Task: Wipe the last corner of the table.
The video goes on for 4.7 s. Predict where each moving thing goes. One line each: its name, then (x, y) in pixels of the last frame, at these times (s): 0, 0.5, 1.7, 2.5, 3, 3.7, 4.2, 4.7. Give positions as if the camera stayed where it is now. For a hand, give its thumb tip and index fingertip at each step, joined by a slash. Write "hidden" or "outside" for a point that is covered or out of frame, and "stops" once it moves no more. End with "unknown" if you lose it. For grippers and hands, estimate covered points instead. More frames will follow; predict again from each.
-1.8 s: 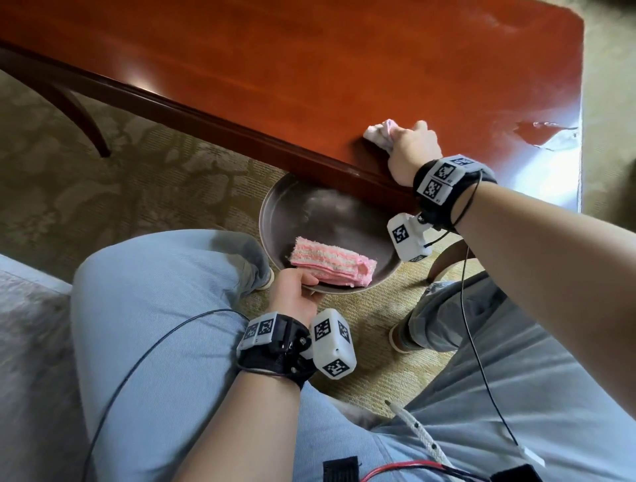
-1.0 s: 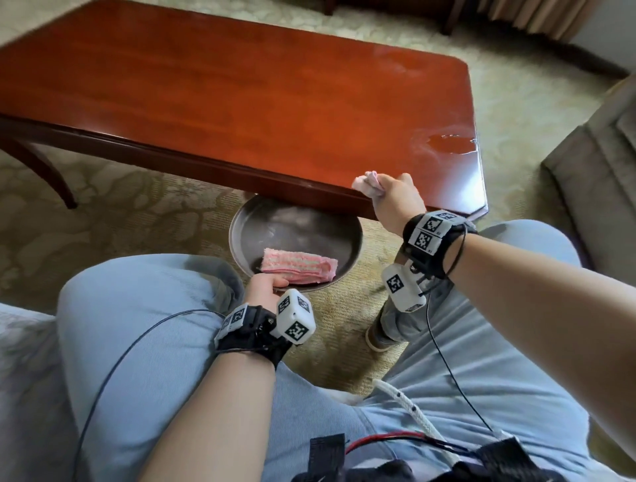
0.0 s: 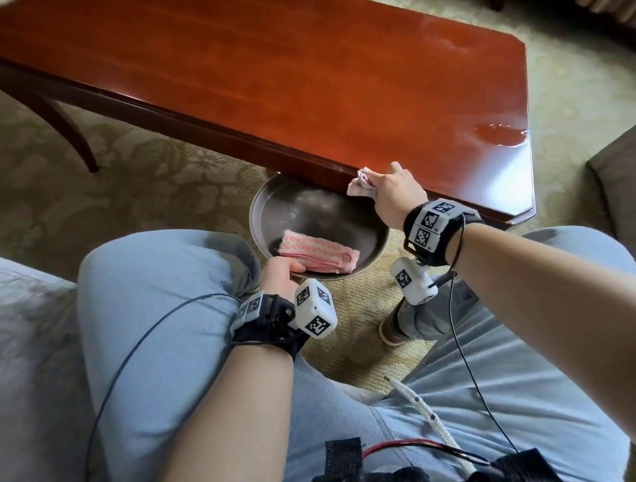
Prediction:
whitish rag with pink trim: (363, 184) (341, 176) (320, 169) (343, 185) (344, 179) (307, 170) (256, 147) (267, 156)
left hand: (305, 270)/(303, 270) (301, 265)/(297, 261) (299, 263)/(298, 253) (301, 263)/(296, 260) (299, 263)/(299, 260) (297, 262)/(294, 256) (293, 263)/(287, 259) (293, 263)/(293, 256)
right hand: (383, 193)/(366, 180) (364, 182)/(345, 175) (343, 171)/(326, 165) (362, 177)/(344, 177) (364, 180)/(353, 178) (331, 164)/(306, 165) (270, 143)/(251, 140) (279, 152)/(276, 147)

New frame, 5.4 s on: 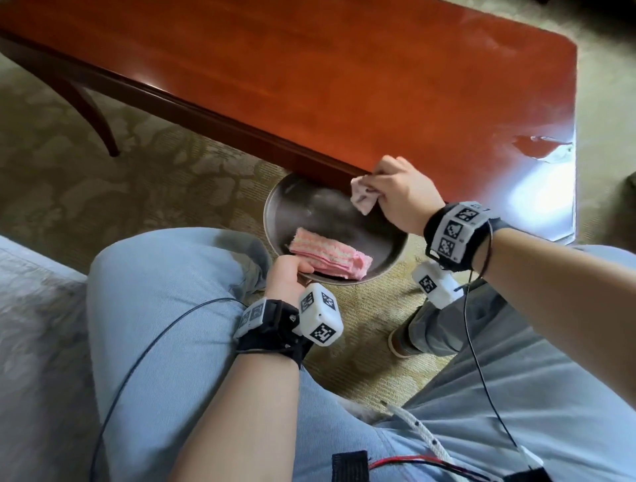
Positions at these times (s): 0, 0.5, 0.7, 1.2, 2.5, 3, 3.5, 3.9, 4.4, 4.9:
round metal basin: (335, 226) (334, 223) (333, 222) (336, 222) (334, 233) (329, 242) (321, 256) (347, 174) (353, 89) outside
whitish rag with pink trim: (365, 194) (362, 176) (346, 181) (350, 171) (354, 210) (359, 187) (366, 165) (419, 93) (388, 43) outside
pink striped rag: (331, 253) (329, 251) (330, 252) (331, 250) (331, 262) (325, 277) (317, 299) (336, 217) (345, 124) outside
right hand: (385, 191)/(361, 189) (386, 177)/(365, 167) (367, 179)/(351, 174) (370, 168)/(344, 170) (376, 206)/(351, 207) (382, 190)/(363, 196) (396, 169)/(385, 187) (428, 100)/(419, 104) (393, 51)/(380, 51) outside

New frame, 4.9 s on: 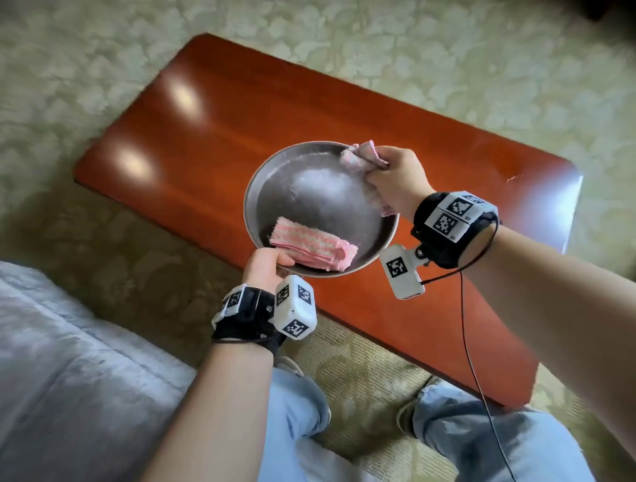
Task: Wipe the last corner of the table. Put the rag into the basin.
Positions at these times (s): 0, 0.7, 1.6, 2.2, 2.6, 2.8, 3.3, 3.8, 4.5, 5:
round metal basin: (321, 209) (97, 76) (9, 52) (75, 125) (113, 155) (122, 159) (133, 163) stops
whitish rag with pink trim: (364, 164) outside outside (85, 72) (132, 134) (139, 147) (140, 156) (135, 152) (125, 151) (124, 159)
pink striped rag: (313, 244) hidden outside outside (18, 119) (36, 127) (56, 139) (11, 105) stops
left hand: (293, 266)/(294, 263) outside outside outside (43, 160)/(37, 150) (53, 162)/(57, 153) (70, 157)/(77, 159) (78, 120)/(78, 123) (71, 116)/(89, 125) (79, 126)/(93, 116)
right hand: (374, 176)/(354, 170) outside outside (36, 43)/(21, 39) (98, 114)/(87, 106) (107, 128)/(99, 121) (107, 133)/(103, 129) (100, 126)/(111, 120) (107, 118)/(106, 117) (84, 120)/(95, 127)

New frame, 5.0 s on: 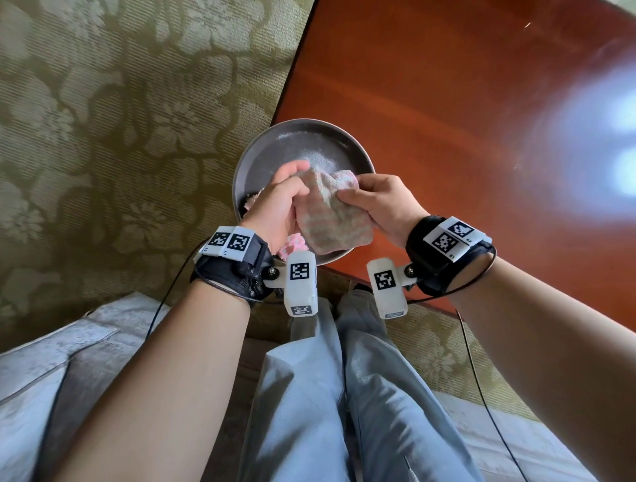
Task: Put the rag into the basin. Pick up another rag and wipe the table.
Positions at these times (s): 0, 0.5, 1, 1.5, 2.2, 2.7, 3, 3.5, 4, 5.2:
whitish rag with pink trim: (332, 210) (339, 207) (341, 202) (335, 185) (336, 178) stops
pink striped rag: (292, 244) (292, 244) (292, 244) (292, 244) (277, 225) (292, 232) (301, 230) hidden hidden hidden
left hand: (303, 193)/(314, 167) (319, 189)/(306, 189) (335, 195)/(321, 184) (302, 186)/(294, 171) (266, 219)/(252, 198) (270, 215)/(269, 216) (291, 215)/(280, 209) unknown
right hand: (333, 194)/(334, 193) (346, 184)/(353, 189) (356, 180)/(362, 158) (357, 166)/(358, 152) (329, 205)/(342, 212) (336, 207)/(352, 213) (338, 200)/(353, 209) outside unknown

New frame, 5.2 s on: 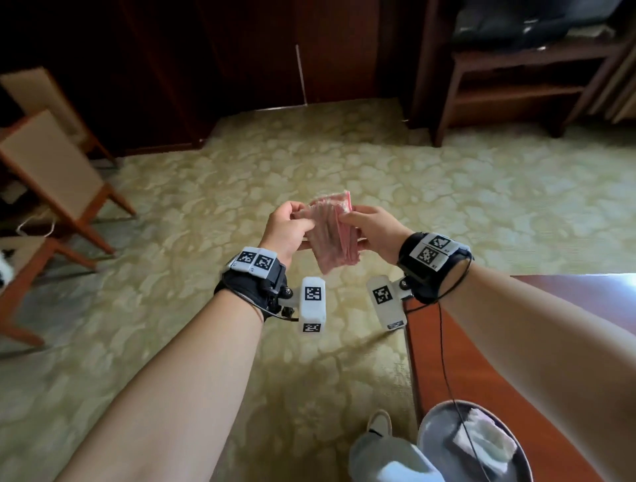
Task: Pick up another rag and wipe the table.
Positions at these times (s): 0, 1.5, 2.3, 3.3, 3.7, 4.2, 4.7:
pink striped rag: (332, 232) (546, 176) (547, 246) (511, 287) (513, 285) (510, 287) (494, 286)
left hand: (311, 224)/(311, 212) (554, 168)/(556, 163) (539, 239)/(552, 248) (514, 285)/(520, 286) (516, 282)/(526, 285) (498, 288)/(523, 294) (479, 289)/(504, 291)
right hand: (340, 217)/(334, 223) (566, 186)/(571, 184) (557, 256)/(570, 269) (515, 302)/(520, 302) (515, 298)/(530, 299) (495, 290)/(522, 297) (478, 289)/(503, 294)

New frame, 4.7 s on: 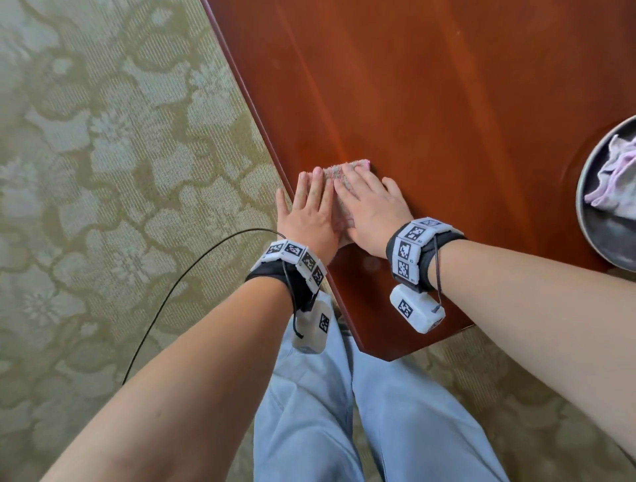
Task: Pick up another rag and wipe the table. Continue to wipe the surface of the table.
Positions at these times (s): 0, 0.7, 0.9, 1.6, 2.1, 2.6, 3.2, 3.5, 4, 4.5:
pink striped rag: (339, 201) (353, 240) (353, 246) (347, 227) (329, 168) (328, 145) hidden hidden hidden hidden
left hand: (349, 225)/(328, 176) (357, 259)/(339, 211) (356, 270)/(340, 227) (341, 228)/(331, 226) (312, 157)/(308, 157) (315, 137)/(307, 133) unknown
right hand: (346, 224)/(338, 177) (366, 255)/(348, 211) (367, 255)/(353, 223) (355, 227)/(361, 219) (341, 159)/(342, 154) (347, 139)/(344, 138) unknown

